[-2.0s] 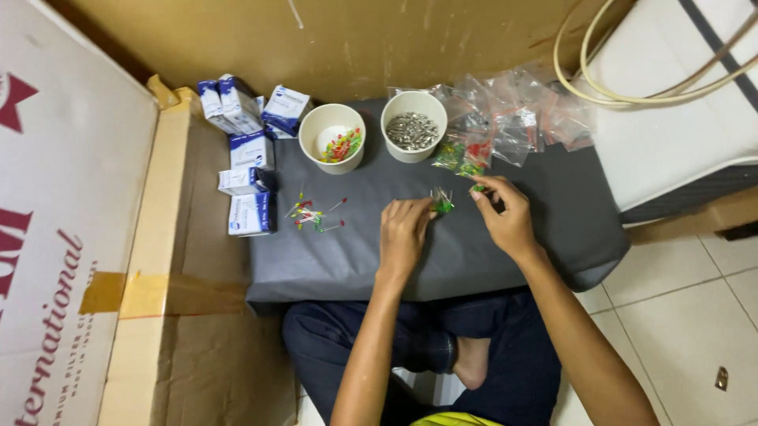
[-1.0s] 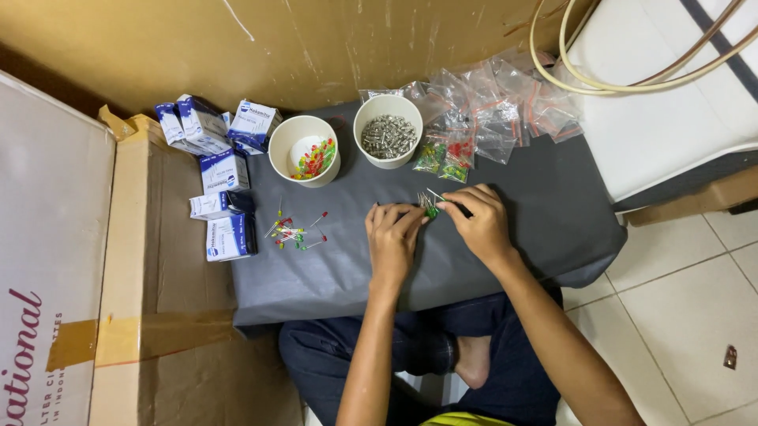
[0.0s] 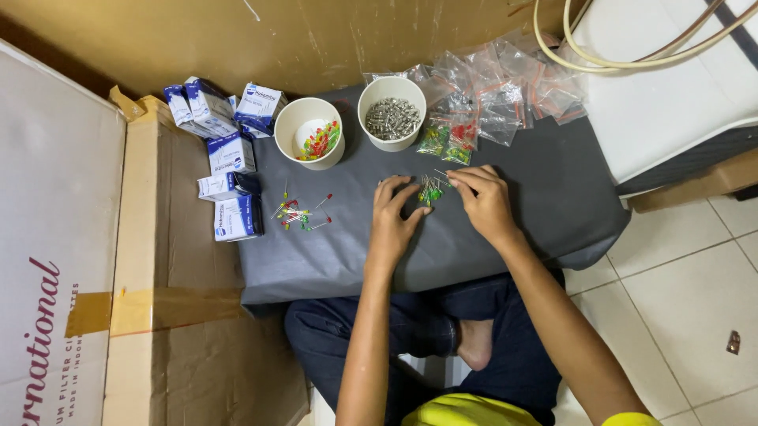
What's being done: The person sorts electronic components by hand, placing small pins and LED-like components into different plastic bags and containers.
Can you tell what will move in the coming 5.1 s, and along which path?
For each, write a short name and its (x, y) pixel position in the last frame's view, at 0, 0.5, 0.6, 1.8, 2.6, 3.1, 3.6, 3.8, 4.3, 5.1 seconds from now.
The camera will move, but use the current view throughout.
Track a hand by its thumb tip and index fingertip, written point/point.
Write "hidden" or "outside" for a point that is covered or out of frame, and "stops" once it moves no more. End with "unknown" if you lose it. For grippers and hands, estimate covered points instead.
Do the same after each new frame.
small clear zip bag: hidden hidden hidden hidden hidden (511, 117) (521, 114) (527, 115) (477, 151) (429, 205)
left hand: (431, 208)/(420, 186) (428, 202)/(419, 193) (426, 200)/(416, 191) (428, 203)/(420, 196) (504, 163)/(498, 146) (509, 142)/(508, 121) (509, 132)/(503, 116) (519, 127)/(506, 109) (464, 151)/(464, 135) (431, 223)/(426, 200)
right hand: (452, 180)/(445, 175) (451, 193)/(445, 185) (451, 195)/(445, 188) (449, 196)/(446, 189) (525, 150)/(535, 119) (521, 140)/(521, 108) (538, 130)/(538, 108) (546, 130)/(550, 112) (484, 174)/(497, 134) (451, 200)/(451, 197)

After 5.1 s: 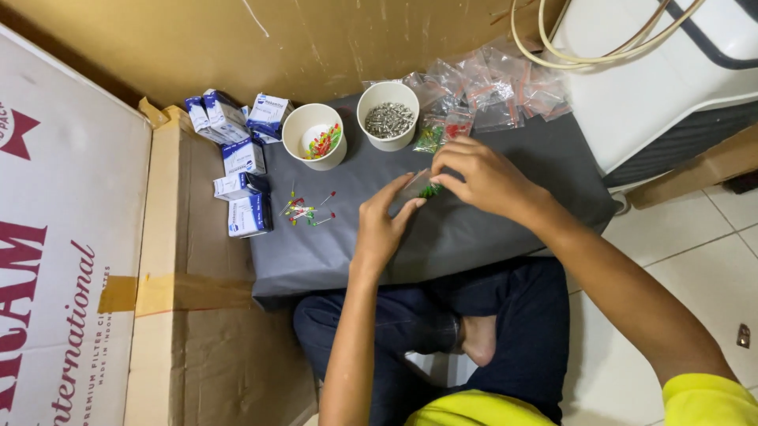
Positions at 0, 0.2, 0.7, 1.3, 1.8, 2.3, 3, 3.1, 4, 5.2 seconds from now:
small clear zip bag: (417, 185) (418, 182) (414, 196) (418, 176) (407, 158) (409, 162) (413, 164) (412, 164) (404, 162) (413, 166)
green LED: hidden hidden hidden hidden hidden (429, 178) (433, 157) (435, 155) hidden hidden
green LED: hidden hidden hidden hidden hidden hidden hidden hidden (434, 179) (440, 153)
left hand: (420, 201)/(414, 179) (410, 199)/(413, 193) (412, 186)/(420, 171) (417, 181)/(419, 160) (408, 166)/(409, 148) (411, 167)/(411, 151) (414, 173)/(413, 153) (414, 174)/(413, 154) (406, 168)/(402, 149) (415, 174)/(414, 155)
right hand: (438, 180)/(437, 176) (442, 177)/(440, 175) (431, 185)/(429, 182) (429, 179)/(424, 179) (434, 171)/(421, 147) (429, 182)/(426, 173) (438, 152)/(434, 149) (441, 150)/(438, 146) (440, 187)/(440, 178) (448, 149)/(448, 149)

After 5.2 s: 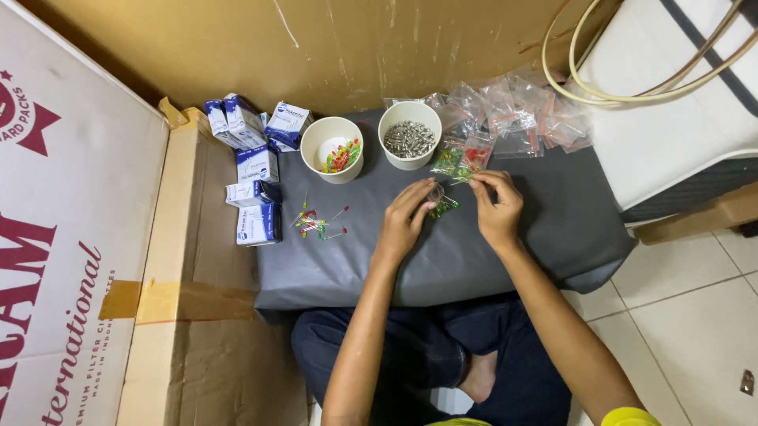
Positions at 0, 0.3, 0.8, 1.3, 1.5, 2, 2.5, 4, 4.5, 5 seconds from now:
small clear zip bag: (435, 193) (433, 194) (422, 188) (423, 188) (427, 189) (432, 194) (433, 197) (426, 189) stops
green LED: (462, 181) (439, 184) hidden hidden hidden hidden hidden hidden hidden hidden
green LED: hidden hidden (448, 202) (452, 204) (468, 192) (454, 186) (440, 192) hidden hidden hidden
green LED: hidden hidden hidden hidden hidden hidden hidden (452, 192) (439, 173) (444, 177)
left hand: (436, 202)/(436, 182) (433, 202)/(435, 183) (424, 196)/(423, 177) (424, 196)/(423, 177) (428, 198)/(427, 178) (433, 202)/(432, 182) (434, 202)/(434, 183) (426, 198)/(424, 179) (424, 199)/(424, 180) (420, 195)/(419, 176)
right hand: (471, 178)/(471, 178) (448, 189)/(444, 184) (456, 210)/(455, 197) (459, 205)/(458, 200) (462, 194)/(462, 191) (463, 183)/(464, 180) (447, 190)/(447, 189) (460, 195)/(457, 189) (445, 178)/(443, 175) (455, 177)/(452, 175)

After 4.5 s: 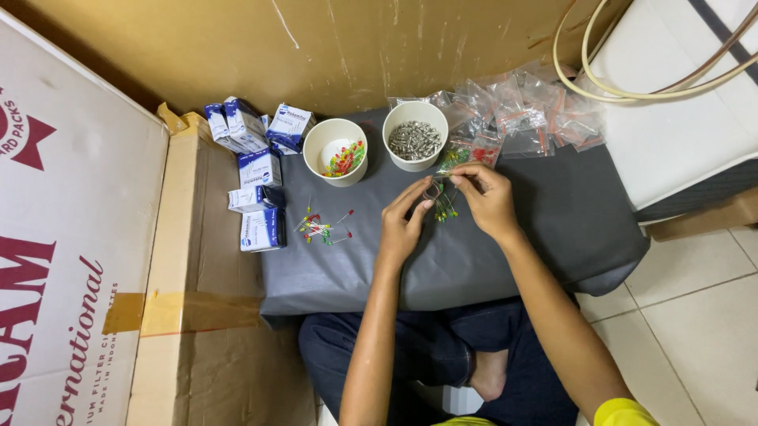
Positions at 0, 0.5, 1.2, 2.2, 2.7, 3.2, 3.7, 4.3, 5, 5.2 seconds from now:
small clear zip bag: (432, 191) (428, 186) (435, 193) (415, 180) (420, 183) (433, 191) (438, 196) (428, 189) (436, 194) (441, 196)
green LED: (445, 174) (451, 177) (479, 176) hidden hidden hidden hidden hidden hidden hidden
green LED: hidden hidden hidden (453, 206) (453, 195) (456, 190) (450, 190) hidden hidden hidden
green LED: hidden hidden hidden hidden hidden hidden hidden (446, 208) (465, 185) (475, 179)
left hand: (431, 201)/(431, 181) (427, 197)/(426, 178) (437, 202)/(435, 181) (416, 191)/(412, 174) (420, 194)/(417, 176) (433, 201)/(433, 181) (438, 203)/(437, 183) (428, 197)/(426, 180) (438, 202)/(438, 183) (442, 205)/(442, 186)
right hand: (452, 178)/(450, 176) (462, 177)/(459, 175) (481, 170)/(477, 170) (458, 196)/(454, 190) (458, 190)/(457, 192) (463, 186)/(461, 187) (459, 186)/(457, 184) (450, 206)/(449, 202) (472, 182)/(474, 177) (479, 176)/(483, 176)

